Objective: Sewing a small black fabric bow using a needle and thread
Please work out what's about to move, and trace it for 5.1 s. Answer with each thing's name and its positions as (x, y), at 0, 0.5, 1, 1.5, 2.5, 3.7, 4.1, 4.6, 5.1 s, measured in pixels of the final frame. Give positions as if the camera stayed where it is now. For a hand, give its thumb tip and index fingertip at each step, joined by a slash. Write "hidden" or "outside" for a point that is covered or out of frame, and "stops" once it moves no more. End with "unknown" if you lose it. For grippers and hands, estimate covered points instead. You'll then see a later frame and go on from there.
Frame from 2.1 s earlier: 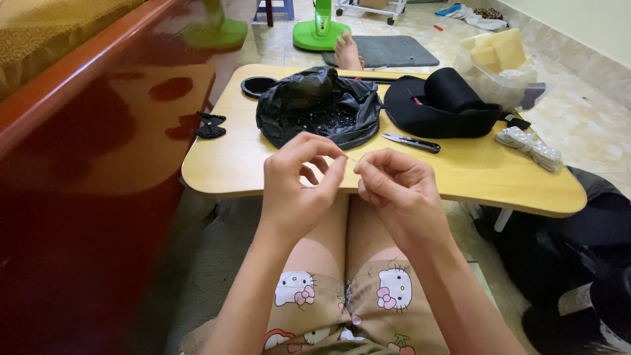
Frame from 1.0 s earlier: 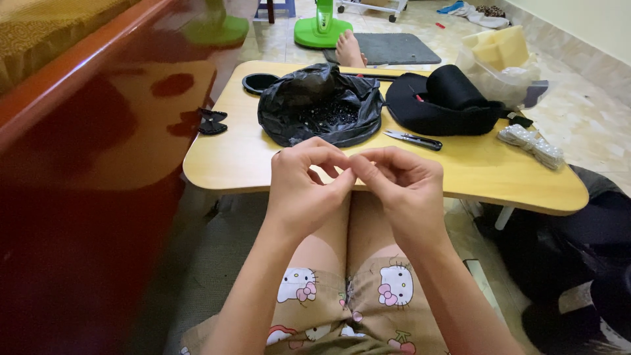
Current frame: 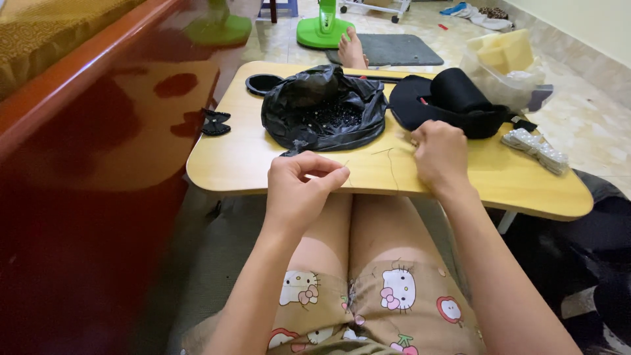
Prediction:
black-handled thread snips: (410, 139) (364, 170) (366, 170) (361, 178) (421, 137) (440, 146) stops
sewing needle with black thread: (348, 167) (350, 165) (360, 176) (356, 178) (354, 163) (349, 166) (354, 159) (352, 164) (349, 163)
left hand: (343, 176)/(343, 171) (345, 174)/(347, 169) (356, 180)/(357, 175) (351, 186)/(355, 182) (354, 171)/(353, 163) (351, 175)/(352, 168) (351, 163)/(350, 158) (354, 171)/(353, 162) (351, 170)/(352, 166)
right hand: (420, 136)/(415, 141) (363, 160)/(354, 185) (365, 157)/(364, 190) (357, 171)/(364, 203) (406, 142)/(409, 127) (350, 160)/(340, 152) (365, 153)/(357, 184) (351, 167)/(341, 180) (349, 166)/(340, 186)

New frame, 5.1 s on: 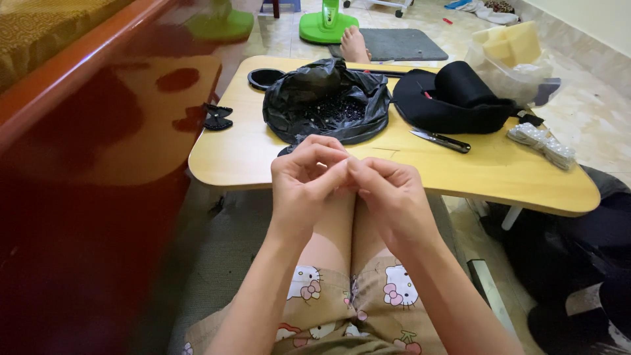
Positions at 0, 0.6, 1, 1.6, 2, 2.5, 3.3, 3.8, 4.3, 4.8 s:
black fabric bow with rhinestone: (288, 149) (288, 149) (288, 149) (288, 149) (305, 131) (349, 167) (341, 158) (335, 149) (338, 147) (345, 152)
sewing needle with black thread: (350, 158) (377, 184) (416, 156) (454, 146) (411, 145) (395, 147) (389, 148) (371, 161) (376, 158) (396, 154)
left hand: (353, 165)/(354, 160) (238, 128)/(235, 130) (251, 146)/(251, 147) (279, 168)/(277, 160) (294, 133)/(294, 132) (326, 142)/(328, 151) (316, 139)/(317, 149) (302, 135)/(309, 147) (303, 134)/(309, 145) (313, 138)/(319, 149)
right hand: (350, 161)/(341, 181) (380, 182)/(381, 197) (418, 147)/(412, 162) (475, 129)/(454, 149) (414, 141)/(404, 146) (386, 152)/(374, 154) (383, 150)/(369, 160) (351, 172)/(349, 173) (361, 166)/(358, 173) (379, 157)/(387, 175)

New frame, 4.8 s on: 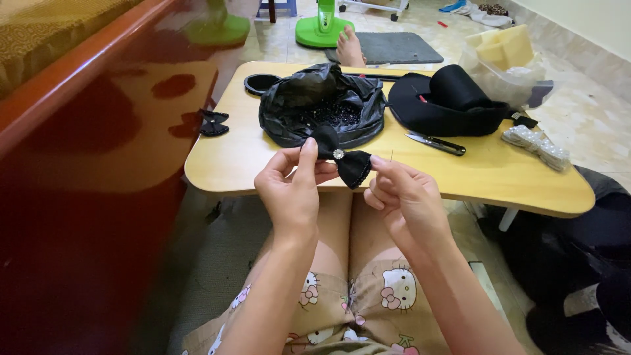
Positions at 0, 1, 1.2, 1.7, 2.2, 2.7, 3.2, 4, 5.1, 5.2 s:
black fabric bow with rhinestone: (339, 156) (373, 186) (371, 178) (373, 169) (366, 166) (363, 183) (370, 197) stops
sewing needle with black thread: (391, 157) (401, 158) (410, 154) (417, 157) (419, 158) (394, 137) (375, 168) stops
left hand: (309, 141)/(315, 152) (362, 160)/(356, 161) (356, 158)/(354, 154) (375, 160)/(369, 150) (366, 152)/(365, 145) (358, 162)/(358, 154) (372, 173)/(372, 168) (374, 175)/(375, 171) stops
right hand: (374, 160)/(382, 178) (380, 159)/(379, 168) (387, 152)/(383, 159) (386, 155)/(392, 150) (383, 148)/(385, 149) (400, 141)/(390, 138) (374, 165)/(376, 163) (376, 168)/(377, 167) (371, 173)/(374, 172) (372, 174)/(375, 173)

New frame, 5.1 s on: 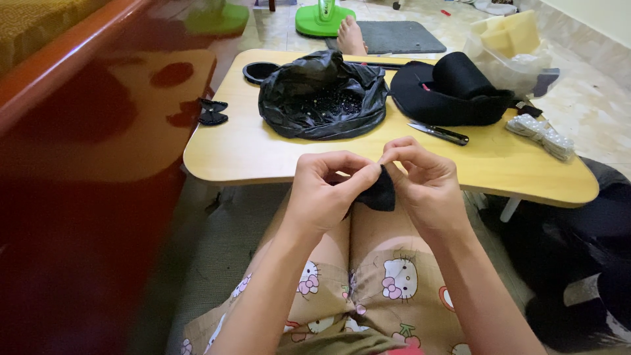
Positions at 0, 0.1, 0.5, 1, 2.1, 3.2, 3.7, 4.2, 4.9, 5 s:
black fabric bow with rhinestone: (374, 192) (374, 191) (370, 189) (374, 193) (229, 137) (239, 144) stops
sewing needle with black thread: (379, 163) (379, 161) (374, 159) (373, 163) (408, 103) (344, 91) (338, 96) (337, 97) (341, 91) (340, 92)
left hand: (380, 171)/(377, 166) (377, 168)/(376, 164) (371, 166)/(369, 164) (373, 170)/(372, 169) (221, 120)/(220, 117) (305, 81)/(316, 76) (312, 94)/(306, 91) (327, 116)/(321, 115) (329, 106)/(324, 107) (331, 107)/(326, 108)
right hand: (373, 165)/(376, 163) (373, 166)/(377, 164) (373, 163)/(373, 150) (374, 169)/(379, 160) (405, 109)/(394, 113) (351, 100)/(349, 93) (347, 104)/(340, 97) stops

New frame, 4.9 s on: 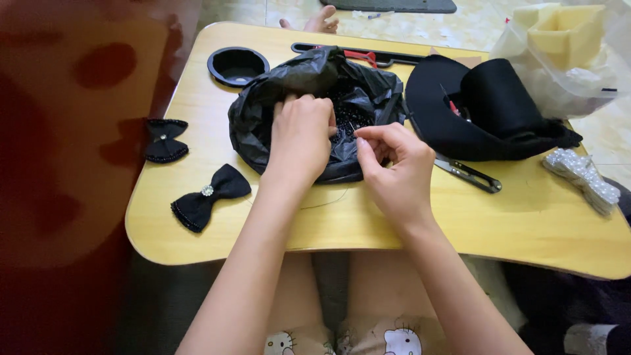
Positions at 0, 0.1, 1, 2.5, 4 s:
left hand: (332, 130)/(326, 132) (334, 130)/(328, 132) (330, 117)/(324, 117) (335, 122)/(324, 115) (288, 108)/(310, 101)

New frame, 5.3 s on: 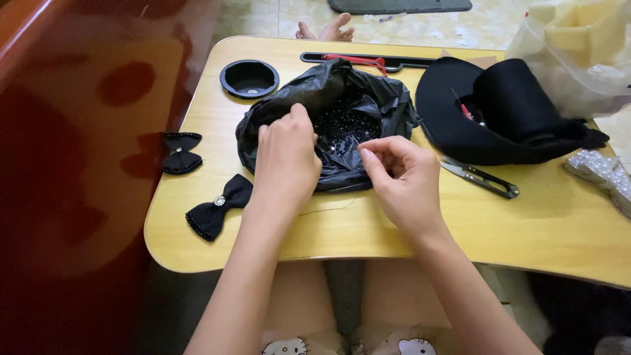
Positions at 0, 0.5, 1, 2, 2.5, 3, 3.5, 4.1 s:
sewing needle with black thread: (356, 144) (355, 144) (359, 141) (345, 145) (341, 143) (351, 143) (369, 133) (389, 190)
left hand: (312, 139)/(306, 134) (319, 147)/(320, 142) (331, 139)/(319, 122) (340, 137)/(327, 126) (331, 134)/(332, 122) (341, 139)/(334, 117) (369, 131)/(366, 122) (395, 211)/(395, 208)
right hand: (366, 154)/(359, 147) (365, 155)/(358, 149) (369, 152)/(361, 144) (353, 157)/(348, 148) (352, 157)/(347, 150) (357, 152)/(354, 141) (362, 145)/(363, 134) (392, 192)/(398, 181)

